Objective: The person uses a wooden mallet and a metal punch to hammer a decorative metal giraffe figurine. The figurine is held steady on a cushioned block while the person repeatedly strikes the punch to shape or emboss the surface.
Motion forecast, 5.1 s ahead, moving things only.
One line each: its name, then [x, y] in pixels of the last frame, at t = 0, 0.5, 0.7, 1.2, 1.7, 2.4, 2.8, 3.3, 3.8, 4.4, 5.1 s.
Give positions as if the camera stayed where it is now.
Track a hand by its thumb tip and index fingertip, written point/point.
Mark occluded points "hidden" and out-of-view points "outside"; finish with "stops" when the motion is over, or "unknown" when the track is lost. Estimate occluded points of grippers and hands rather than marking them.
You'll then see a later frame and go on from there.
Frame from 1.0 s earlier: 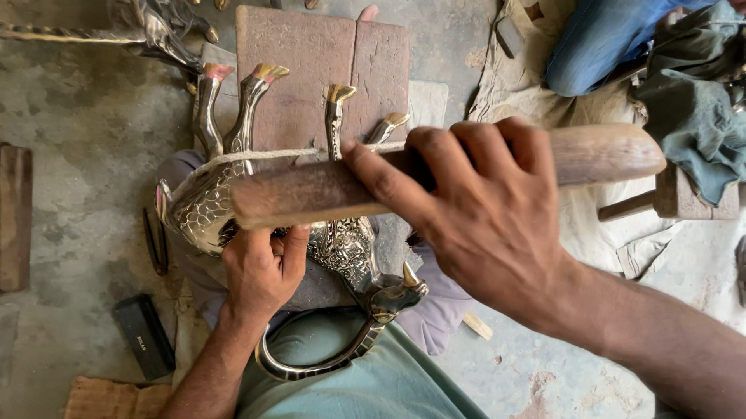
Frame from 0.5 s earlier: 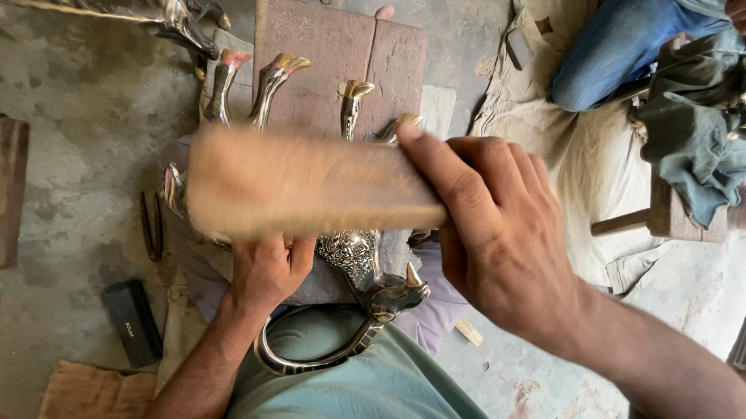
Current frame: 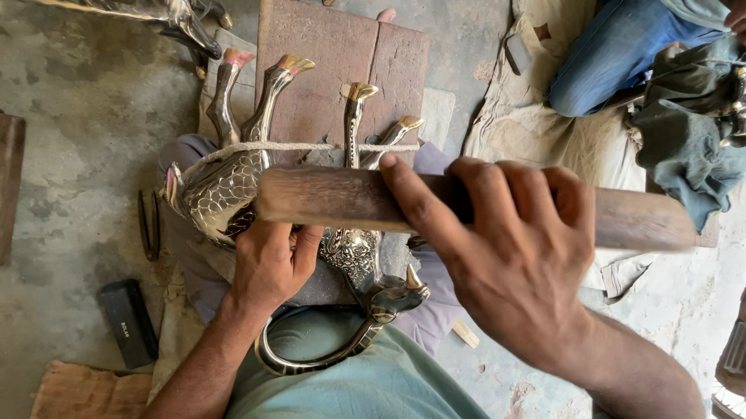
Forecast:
wooden mallet bar: [466, 207] [455, 209] [479, 216] [449, 210] [456, 201] [442, 152] [359, 100] [364, 115] [424, 139] [446, 145] [484, 190]
metal punch: hidden hidden hidden hidden hidden [285, 195] [279, 185] [279, 186] [283, 193] [285, 198] [256, 177]
left hand: [316, 224]/[302, 210] [315, 224]/[308, 207] [315, 222]/[306, 211] [313, 222]/[307, 206] [314, 212]/[300, 195] [309, 196]/[289, 189] [306, 195]/[288, 191] [307, 195]/[289, 192] [306, 197]/[288, 188] [302, 202]/[287, 200] [287, 196]/[263, 165]
right hand: [438, 204]/[397, 160] [450, 198]/[422, 152] [455, 199]/[416, 156] [445, 194]/[419, 151] [439, 184]/[421, 140] [418, 147]/[390, 109] [405, 137]/[391, 80] [411, 135]/[396, 81] [431, 134]/[402, 93] [429, 140]/[412, 103] [462, 226]/[489, 224]

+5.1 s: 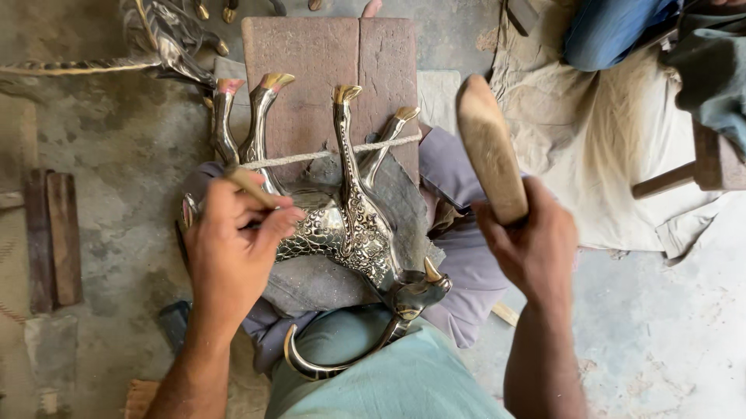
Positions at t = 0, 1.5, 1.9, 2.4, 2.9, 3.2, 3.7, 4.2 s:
wooden mallet bar: [497, 165] [429, 186] [432, 182] [415, 196] [422, 200] [434, 195] [433, 204] [402, 215]
metal punch: [259, 193] [362, 194] [365, 195] [362, 200] [361, 205] [353, 214] [354, 217] hidden
left hand: [291, 206]/[263, 180] [355, 221]/[356, 189] [352, 215]/[361, 186] [351, 214]/[362, 188] [357, 223]/[361, 197] [347, 238]/[351, 210] [334, 234]/[352, 209] [322, 235]/[352, 215]
right hand: [479, 207]/[508, 201] [435, 228]/[459, 211] [437, 227]/[455, 204] [439, 235]/[447, 211] [449, 232]/[461, 210] [440, 220]/[455, 206] [440, 231]/[447, 205] [440, 241]/[447, 211]

